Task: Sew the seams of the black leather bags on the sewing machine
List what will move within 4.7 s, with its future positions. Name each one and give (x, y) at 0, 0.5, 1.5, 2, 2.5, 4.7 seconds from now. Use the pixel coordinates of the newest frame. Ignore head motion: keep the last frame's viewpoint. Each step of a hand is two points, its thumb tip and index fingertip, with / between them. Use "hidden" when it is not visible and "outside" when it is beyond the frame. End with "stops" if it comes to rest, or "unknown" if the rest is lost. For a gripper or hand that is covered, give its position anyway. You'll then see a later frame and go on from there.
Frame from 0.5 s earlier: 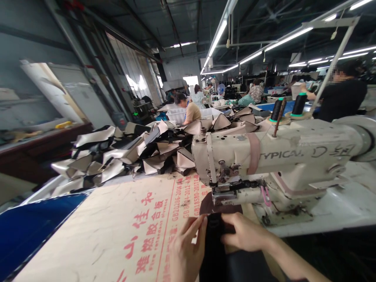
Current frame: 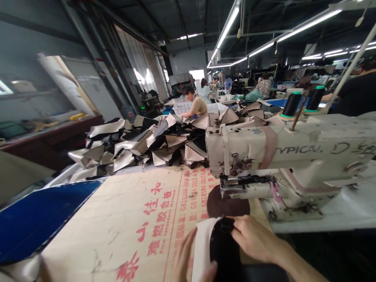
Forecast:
black leather bag piece with pale lining: (222, 255) (221, 238) (227, 230) (231, 234) (231, 235) (195, 205)
left hand: (197, 247)/(192, 223) (208, 216)/(217, 204) (216, 225)/(223, 214) (226, 206)/(216, 218) (217, 214)/(219, 207) (227, 209)/(227, 210)
right hand: (232, 230)/(225, 236) (234, 214)/(224, 204) (235, 218)/(227, 221) (232, 219)/(231, 217) (234, 212)/(229, 212) (221, 187)/(219, 195)

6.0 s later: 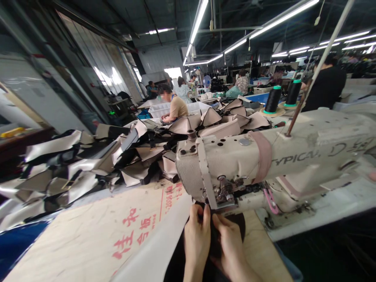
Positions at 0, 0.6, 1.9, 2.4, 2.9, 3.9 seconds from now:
left hand: (207, 206)/(204, 211) (206, 206)/(204, 212) (205, 204)/(203, 211) (207, 202)/(203, 211) (208, 205)/(203, 217) (201, 200)/(200, 203)
right hand: (212, 213)/(208, 212) (212, 213)/(208, 214) (334, 197)/(334, 181) (328, 209)/(328, 196) (335, 196)/(335, 181) (327, 199)/(333, 181)

